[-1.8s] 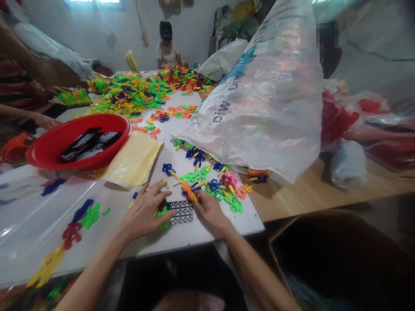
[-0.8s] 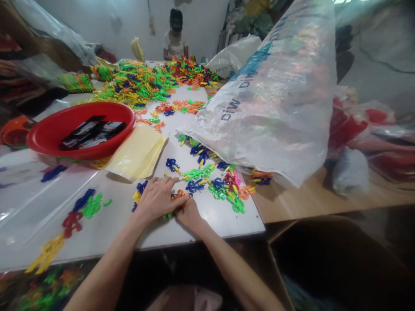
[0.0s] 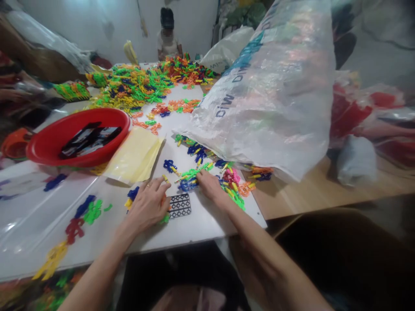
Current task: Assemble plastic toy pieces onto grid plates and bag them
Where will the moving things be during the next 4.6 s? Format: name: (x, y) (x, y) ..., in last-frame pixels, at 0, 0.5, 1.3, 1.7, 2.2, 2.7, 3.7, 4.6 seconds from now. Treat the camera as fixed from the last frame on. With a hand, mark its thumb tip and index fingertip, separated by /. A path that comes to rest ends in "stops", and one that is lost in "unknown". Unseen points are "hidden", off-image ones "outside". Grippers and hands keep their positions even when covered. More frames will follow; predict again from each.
dark blue plastic toy piece: (187, 185) (176, 188) hidden hidden hidden hidden hidden hidden
green plastic toy piece: (189, 175) (189, 175) (189, 175) (190, 172) (193, 170) (178, 168) (166, 198) hidden
red plastic toy piece: (228, 176) (228, 176) (228, 176) (228, 176) (228, 176) (228, 176) (228, 176) (194, 195)
left hand: (166, 192)/(169, 182) (170, 187)/(169, 173) (166, 185)/(167, 188) (169, 178)/(166, 176) (166, 182)/(168, 179) (165, 188)/(170, 184) (174, 194)/(167, 178) (180, 187)/(181, 180)
right hand: (199, 180)/(194, 181) (174, 197)/(173, 195) (174, 191)/(170, 189) (189, 182)/(187, 183) (184, 182)/(188, 178) (186, 188)/(185, 180) (172, 206)/(170, 204) (194, 199)/(192, 195)

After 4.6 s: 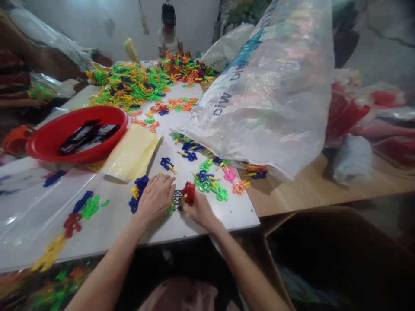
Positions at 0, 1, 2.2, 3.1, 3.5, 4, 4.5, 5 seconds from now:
red plastic toy piece: (189, 193) (166, 193) hidden hidden hidden hidden hidden hidden
green plastic toy piece: (203, 186) (203, 186) (182, 175) (174, 182) (167, 198) (155, 197) (155, 197) hidden
pink plastic toy piece: (229, 174) (229, 174) (229, 174) (229, 174) (229, 174) (216, 173) (203, 173) (162, 153)
left hand: (175, 185)/(176, 178) (171, 189)/(171, 176) (167, 180)/(168, 178) (158, 180)/(160, 182) (168, 188)/(161, 174) (163, 193)/(162, 179) (161, 200)/(164, 185) (180, 176)/(174, 155)
right hand: (189, 196)/(187, 193) (219, 174)/(216, 174) (190, 178)/(185, 175) (176, 194)/(178, 191) (168, 204)/(164, 200) (221, 172)/(223, 170) (213, 165)/(209, 165) unknown

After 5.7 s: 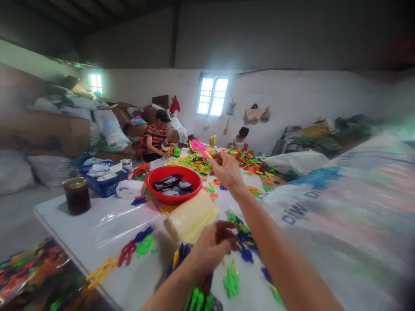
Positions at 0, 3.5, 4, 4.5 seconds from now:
small yellow plastic peg: hidden hidden (240, 258) (177, 222)

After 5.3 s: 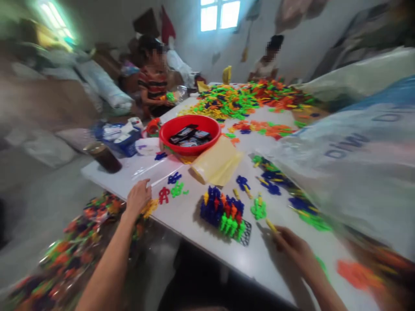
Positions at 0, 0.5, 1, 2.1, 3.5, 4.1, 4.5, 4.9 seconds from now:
yellow plastic toy piece: (150, 208) (162, 195) (183, 173) (258, 187) (238, 209) (242, 215) (245, 217) hidden
small yellow plastic peg: hidden hidden (278, 212) (269, 200) hidden hidden hidden hidden
dark blue plastic toy piece: (243, 183) (243, 183) (243, 183) (243, 183) (243, 183) (243, 183) (242, 180) (255, 198)
left hand: (150, 186)/(149, 180) (156, 200)/(155, 198) (181, 174)/(177, 163) (264, 187)/(248, 175) (251, 214)/(251, 203) (255, 222)/(255, 206) (250, 216)/(248, 214) (259, 215)/(259, 207)

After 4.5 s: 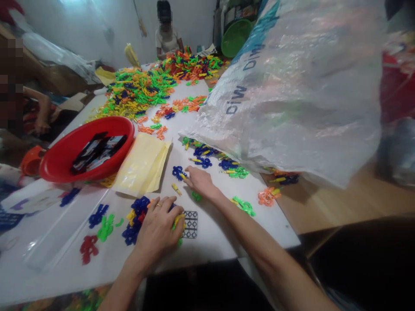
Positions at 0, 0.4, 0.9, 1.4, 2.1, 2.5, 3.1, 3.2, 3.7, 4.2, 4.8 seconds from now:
dark blue plastic toy piece: (179, 174) (193, 186) (188, 209) hidden hidden hidden hidden hidden hidden hidden hidden
green plastic toy piece: (196, 195) (196, 195) (196, 195) (196, 195) (175, 220) (173, 216) hidden hidden hidden hidden hidden
orange plastic toy piece: (267, 197) (267, 197) (267, 197) (267, 197) (267, 197) (267, 197) (252, 195) (249, 195) (213, 217) (206, 206) (186, 211)
left hand: (183, 218)/(184, 215) (186, 214)/(188, 202) (192, 210)/(187, 194) (175, 205)/(175, 205) (187, 223)/(181, 200) (184, 216)/(181, 202) (197, 214)/(195, 205) (195, 215)/(193, 210) (193, 218)/(192, 213) (196, 216)/(190, 204) (193, 215)/(186, 198)
right hand: (188, 183)/(186, 178) (191, 204)/(190, 199) (186, 214)/(181, 211) (205, 181)/(202, 183) (183, 231)/(181, 227) (179, 232)/(179, 225) unknown

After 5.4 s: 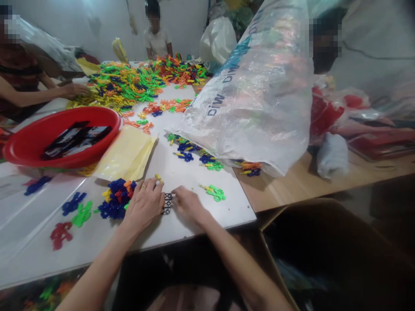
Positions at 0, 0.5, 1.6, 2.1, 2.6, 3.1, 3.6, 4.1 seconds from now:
green plastic toy piece: (215, 193) (215, 193) (215, 193) (207, 188) (196, 194) (178, 189) (160, 184) hidden
right hand: (178, 196)/(176, 193) (184, 178)/(180, 179) (167, 267)/(156, 271) (209, 192)/(204, 188) (205, 204)/(205, 194) (172, 197)/(172, 198) (163, 194)/(160, 192) (176, 139)/(178, 137)

